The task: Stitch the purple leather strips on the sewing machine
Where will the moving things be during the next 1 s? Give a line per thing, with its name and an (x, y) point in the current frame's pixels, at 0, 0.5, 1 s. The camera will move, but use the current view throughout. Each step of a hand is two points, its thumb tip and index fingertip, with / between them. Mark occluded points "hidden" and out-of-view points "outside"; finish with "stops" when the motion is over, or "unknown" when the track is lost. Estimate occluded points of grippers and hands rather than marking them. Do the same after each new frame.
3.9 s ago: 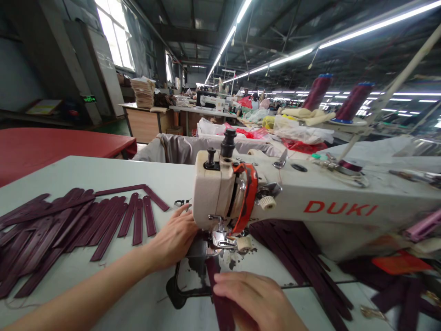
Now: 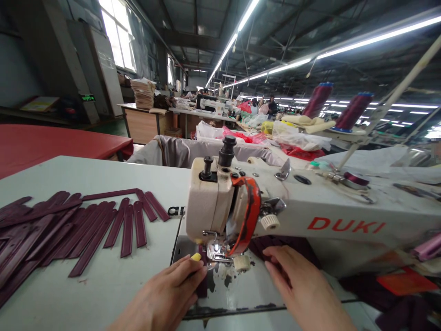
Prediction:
purple leather strip: (202, 264) (203, 250) hidden
purple leather strip: (265, 250) (263, 251) (196, 304)
left hand: (190, 291)/(212, 272) (189, 291)/(216, 265) (192, 232)/(191, 247)
right hand: (272, 263)/(263, 260) (279, 257)/(265, 250) (207, 321)/(192, 322)

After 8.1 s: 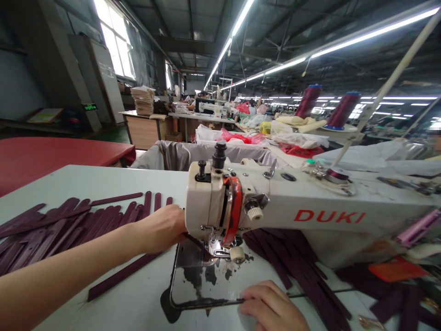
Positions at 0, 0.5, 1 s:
purple leather strip: hidden (201, 302) (203, 280)

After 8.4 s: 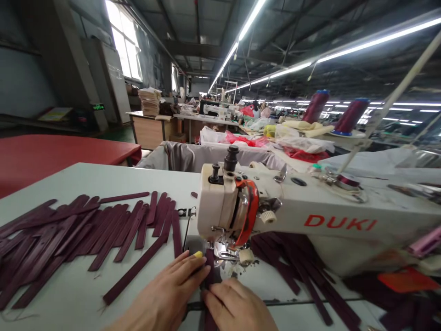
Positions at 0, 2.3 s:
left hand: (178, 294)/(212, 272) (202, 281)/(202, 277)
right hand: (212, 298)/(205, 298) (208, 314)/(198, 321)

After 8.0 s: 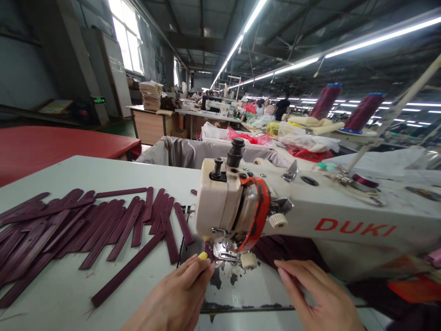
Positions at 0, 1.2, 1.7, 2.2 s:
purple leather strip: hidden hidden (256, 254) (210, 300)
long purple leather strip: (130, 268) (70, 286) (74, 282) (78, 278)
left hand: (193, 296)/(217, 269) (146, 241)/(163, 223) unknown

